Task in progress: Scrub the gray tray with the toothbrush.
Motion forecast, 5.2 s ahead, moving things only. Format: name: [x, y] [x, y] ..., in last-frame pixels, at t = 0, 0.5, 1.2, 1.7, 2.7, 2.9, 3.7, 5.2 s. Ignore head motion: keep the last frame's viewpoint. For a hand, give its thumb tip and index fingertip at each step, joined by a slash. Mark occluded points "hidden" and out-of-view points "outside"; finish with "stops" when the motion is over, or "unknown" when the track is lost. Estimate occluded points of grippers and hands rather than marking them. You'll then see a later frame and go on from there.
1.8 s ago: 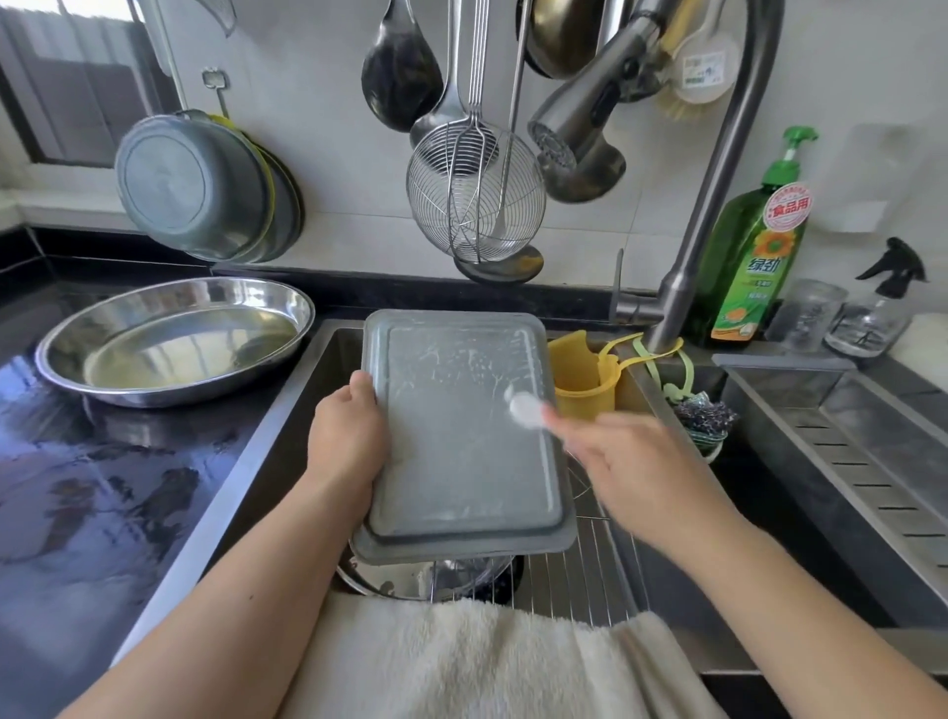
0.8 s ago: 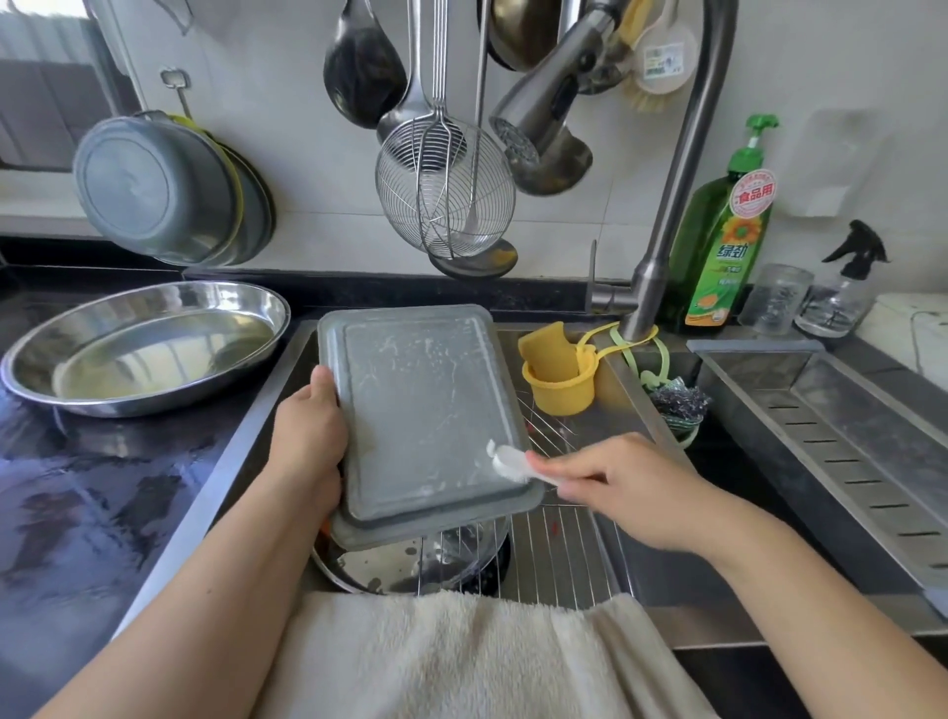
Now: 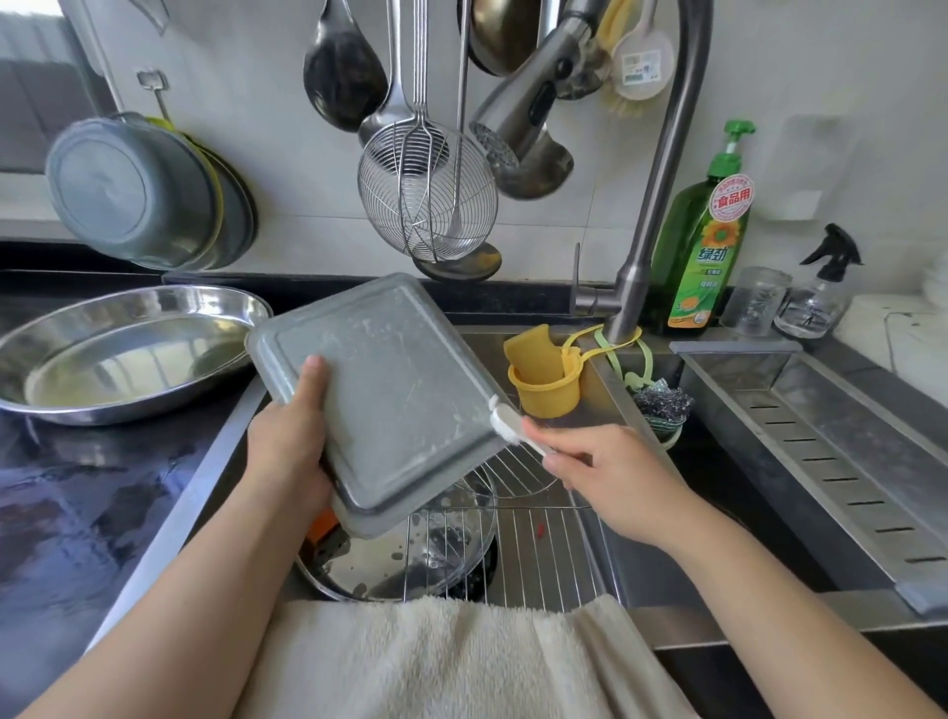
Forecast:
gray rectangular tray: [385, 397] [387, 402] [383, 380] [383, 410] [408, 426] [409, 428] [474, 427] [424, 454]
white toothbrush: [521, 434] [467, 444] [528, 418] [529, 439] [535, 425] [531, 439] [589, 347] [421, 337]
left hand: [328, 354]/[336, 376] [337, 366]/[343, 377] [331, 351]/[314, 343] [327, 368]/[321, 364] [347, 382]/[343, 377] [356, 380]/[345, 374] [453, 406]/[446, 374] [418, 433]/[421, 378]
right hand: [545, 451]/[516, 411] [503, 466]/[470, 418] [550, 440]/[524, 396] [552, 453]/[528, 413] [561, 442]/[536, 403] [553, 451]/[526, 414] [604, 377]/[596, 326] [457, 363]/[418, 315]

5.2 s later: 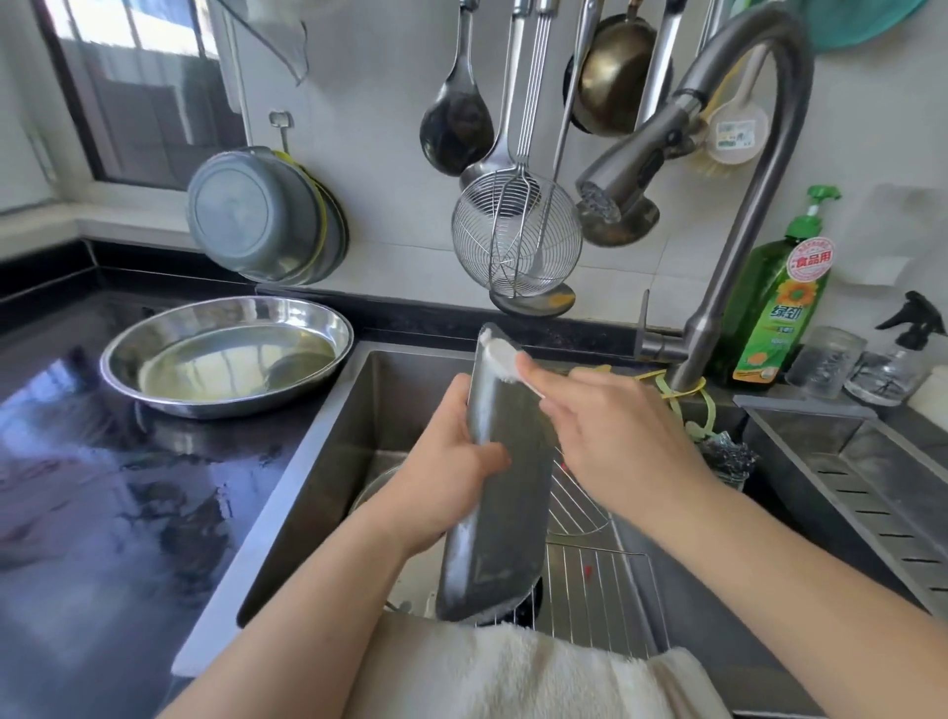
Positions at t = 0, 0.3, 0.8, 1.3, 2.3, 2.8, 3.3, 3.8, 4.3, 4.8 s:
gray rectangular tray: [501, 482] [481, 472] [450, 450] [464, 476] [531, 507] [540, 506] [571, 499] [561, 514] [564, 507] [541, 499]
white toothbrush: [512, 371] [472, 367] [517, 542] [498, 476] [596, 397] [565, 393] [527, 393] [499, 402] [487, 411] [561, 394]
left hand: [495, 461]/[503, 408] [439, 352]/[510, 387] [410, 382]/[423, 393] [401, 452]/[401, 445] [458, 406]/[466, 406] [473, 404]/[490, 393] [499, 436]/[517, 395] [499, 445]/[529, 438] [497, 442]/[529, 438] [494, 444]/[535, 410]
right hand: [545, 399]/[511, 349] [507, 389]/[470, 339] [554, 561]/[503, 516] [510, 501]/[538, 512] [603, 428]/[592, 354] [587, 460]/[577, 375] [559, 451]/[544, 373] [545, 450]/[513, 380] [529, 464]/[500, 386] [570, 444]/[566, 376]

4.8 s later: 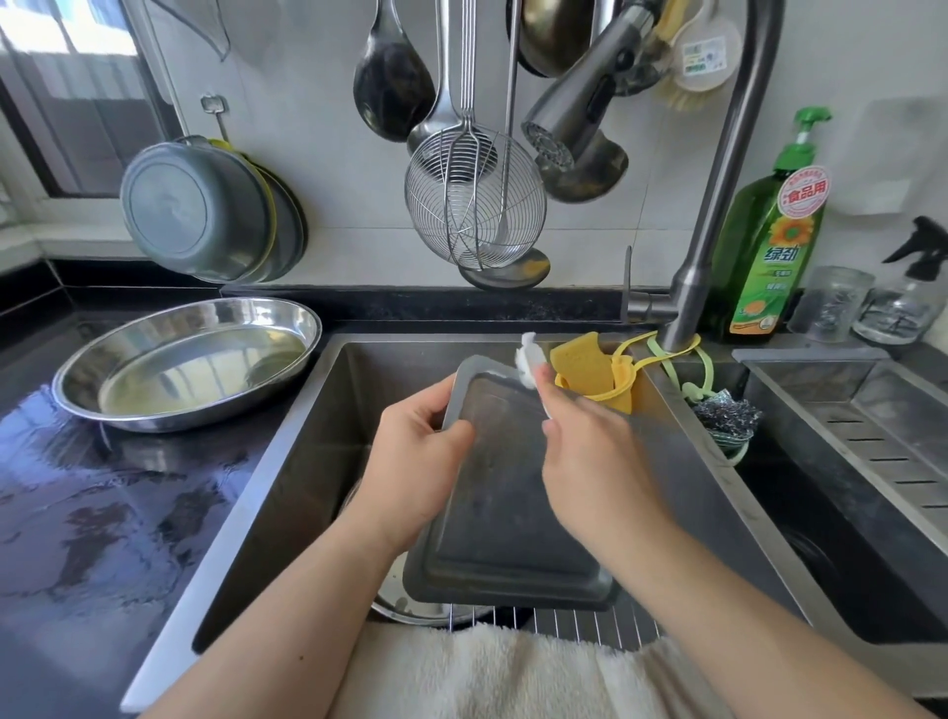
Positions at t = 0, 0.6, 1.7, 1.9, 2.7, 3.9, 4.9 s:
gray rectangular tray: [518, 482] [536, 459] [526, 456] [529, 461] [518, 472] [540, 465] [535, 463]
white toothbrush: [535, 368] [638, 357] [605, 371] [533, 387] [582, 383] [470, 395] [473, 394]
left hand: [465, 428]/[504, 388] [438, 412]/[471, 372] [442, 410]/[471, 368] [443, 414]/[472, 371] [425, 418]/[457, 389] [462, 438]/[492, 347] [397, 364]/[478, 362]
right hand: [550, 420]/[538, 347] [639, 393]/[656, 335] [620, 409]/[624, 347] [560, 418]/[546, 358] [612, 393]/[598, 387] [519, 439]/[482, 379] [494, 438]/[475, 387]

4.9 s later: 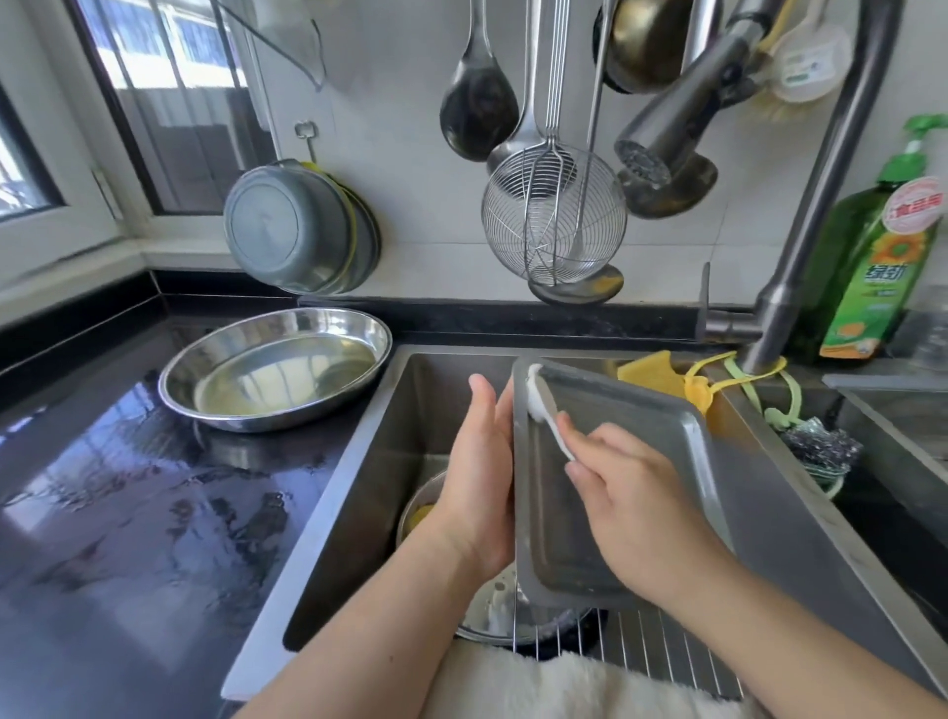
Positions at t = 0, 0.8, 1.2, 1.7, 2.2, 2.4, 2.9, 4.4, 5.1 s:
gray rectangular tray: [615, 486] [632, 506] [624, 478] [615, 474] [595, 462] [586, 456] [552, 433] [581, 468] [601, 483]
white toothbrush: [550, 412] [536, 402] [511, 472] [521, 511] [516, 542] [528, 552] [539, 538] [616, 533] [555, 566]
left hand: [475, 379]/[554, 379] [490, 376]/[565, 405] [454, 375]/[533, 385] [500, 412]/[524, 388] [479, 403]/[489, 367] [476, 401]/[483, 366] [444, 401]/[447, 370] [485, 405]/[502, 376] [497, 413]/[522, 392]
right hand: [572, 458]/[552, 404] [573, 465]/[544, 408] [555, 496]/[512, 457] [563, 523]/[510, 499] [555, 549]/[511, 537] [571, 562]/[522, 547] [586, 552]/[540, 530] [657, 532]/[614, 525] [577, 556]/[605, 580]

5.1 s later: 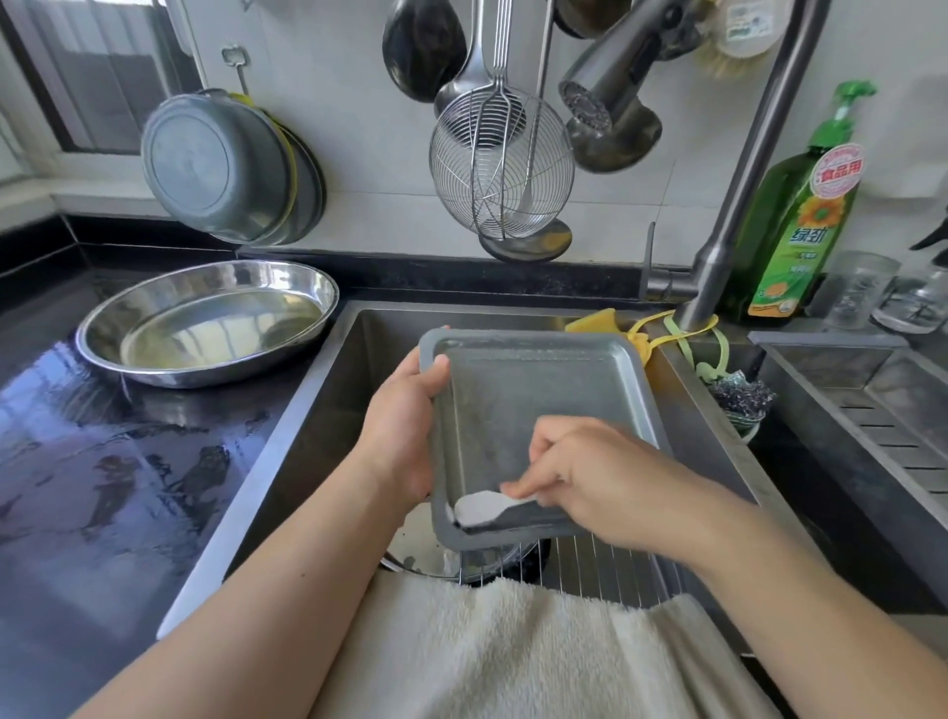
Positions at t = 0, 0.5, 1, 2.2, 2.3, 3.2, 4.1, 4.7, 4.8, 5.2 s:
gray rectangular tray: [542, 430] [571, 452] [538, 426] [532, 418] [526, 414] [515, 411] [510, 416] [509, 411] [504, 412] [482, 383]
white toothbrush: [495, 506] [508, 368] [543, 363] [507, 398] [486, 417] [563, 367] [584, 372] [493, 431] [550, 391] [476, 465]
left hand: [443, 364]/[468, 344] [477, 362]/[505, 355] [450, 345]/[479, 338] [425, 336]/[460, 333] [415, 332]/[449, 332] [419, 339]/[449, 333] [419, 352]/[439, 344] [413, 356]/[431, 341] [418, 367]/[430, 350] [391, 371]/[387, 359]
right hand: [517, 496]/[540, 516] [537, 382]/[543, 407] [560, 389]/[553, 393] [544, 423]/[539, 437] [521, 439]/[535, 451] [601, 390]/[577, 353] [623, 397]/[604, 356] [529, 443]/[504, 410] [582, 410]/[562, 376] [513, 475]/[474, 460]

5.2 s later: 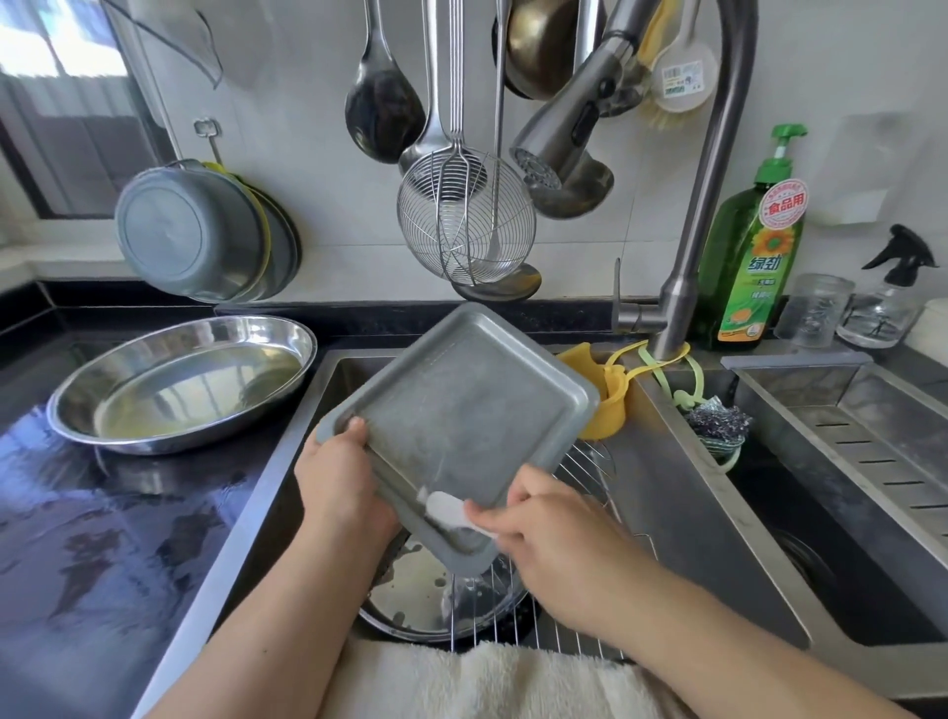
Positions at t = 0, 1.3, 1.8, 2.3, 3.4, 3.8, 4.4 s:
gray rectangular tray: [461, 430] [483, 416] [480, 438] [445, 420] [521, 453] [536, 458] [530, 467]
white toothbrush: [458, 516] [597, 411] [576, 394] [539, 432] [577, 391] [602, 375] [545, 378]
left hand: [368, 424]/[364, 413] [402, 427]/[403, 415] [436, 433]/[446, 425] [405, 426]/[409, 406] [470, 438]/[480, 413] [482, 441]/[497, 415] [486, 448]/[502, 418]
right hand: [496, 523]/[455, 511] [582, 426]/[568, 432] [590, 420]/[578, 374] [574, 460]/[558, 422] [618, 423]/[611, 398] [645, 408]/[643, 379] [566, 402]/[559, 386]

